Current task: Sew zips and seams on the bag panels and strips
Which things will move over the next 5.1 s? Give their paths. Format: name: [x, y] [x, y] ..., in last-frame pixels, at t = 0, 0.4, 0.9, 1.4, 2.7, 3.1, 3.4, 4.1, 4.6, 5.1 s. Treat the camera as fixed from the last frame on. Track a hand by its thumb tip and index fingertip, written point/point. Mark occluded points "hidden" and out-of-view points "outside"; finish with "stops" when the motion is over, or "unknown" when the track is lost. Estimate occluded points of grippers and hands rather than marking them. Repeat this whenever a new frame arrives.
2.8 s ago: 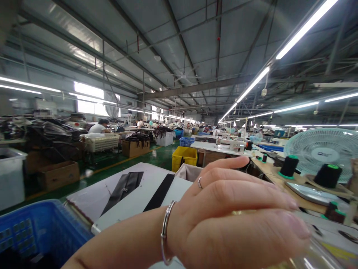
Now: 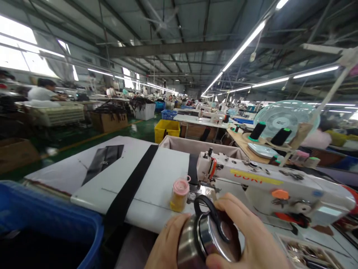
stainless steel thermos: hidden [176, 235] [162, 231] [158, 226] [147, 190] [150, 178] [150, 174] [151, 169] [151, 167] [150, 166]
steel thermos cap with black loop: [219, 235] [196, 221] [187, 217] [181, 207] [185, 171] [190, 166] [193, 166] stops
right hand: [209, 256]/[215, 220] [193, 243]/[192, 207] [184, 225]/[183, 197] [176, 217]/[180, 188] [182, 170]/[186, 174] [188, 167]/[190, 169] [193, 168]/[192, 169] [195, 168]/[194, 168] stops

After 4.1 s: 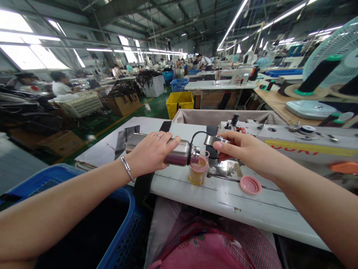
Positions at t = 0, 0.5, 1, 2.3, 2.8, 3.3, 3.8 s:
left hand: [172, 161]/[179, 141] [171, 160]/[180, 140] [169, 158]/[179, 139] stops

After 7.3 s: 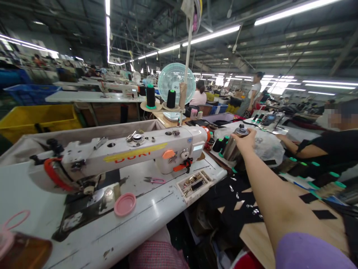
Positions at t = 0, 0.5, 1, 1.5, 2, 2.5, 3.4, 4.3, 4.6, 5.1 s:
stainless steel thermos: [235, 144] [225, 155] hidden hidden hidden hidden hidden hidden hidden hidden
small glass tea jar with pink rim: [23, 251] [23, 251] [3, 263] [19, 263] outside [21, 268] outside outside outside [23, 267]
round pink jar lid: [125, 204] [125, 204] [125, 204] [24, 242] outside outside outside outside outside outside

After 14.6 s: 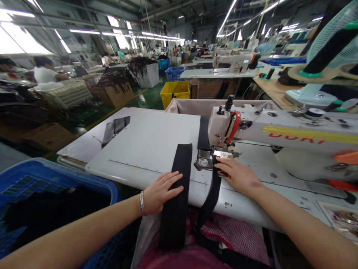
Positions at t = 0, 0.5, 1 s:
pink-handled thread snips: [230, 186] [223, 171] [225, 172]
wide black fabric strip: [177, 194] [201, 185] [204, 187]
narrow black zipper strip: [211, 198] [216, 193] [218, 191]
left hand: [166, 202]/[184, 189] [203, 172]/[212, 165] [203, 177]/[216, 165]

